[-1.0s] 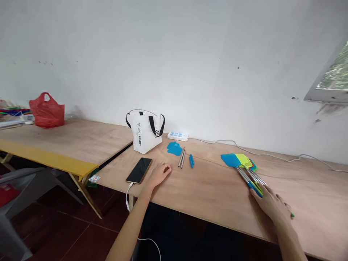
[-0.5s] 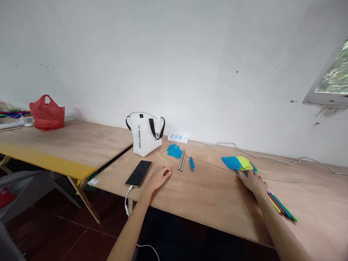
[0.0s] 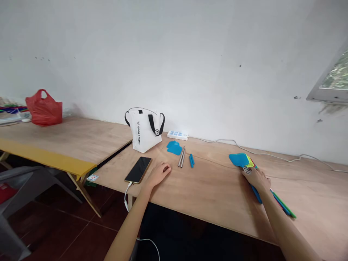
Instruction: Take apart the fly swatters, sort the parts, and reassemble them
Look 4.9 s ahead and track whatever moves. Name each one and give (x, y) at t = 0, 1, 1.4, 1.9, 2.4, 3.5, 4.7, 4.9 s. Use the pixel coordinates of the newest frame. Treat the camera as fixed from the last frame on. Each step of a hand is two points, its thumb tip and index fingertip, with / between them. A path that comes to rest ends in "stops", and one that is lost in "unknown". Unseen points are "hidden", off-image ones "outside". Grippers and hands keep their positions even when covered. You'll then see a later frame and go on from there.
blue handle grips: (191, 160) (191, 160) (191, 160) (191, 160) (191, 160) (188, 160) (184, 159) (184, 158)
right hand: (244, 171)/(248, 169) (245, 171)/(248, 173) (245, 171)/(248, 172) (243, 171)/(248, 173) (241, 171)/(240, 172) (187, 162)/(186, 157) (179, 163)/(178, 158) (178, 164)/(177, 159)

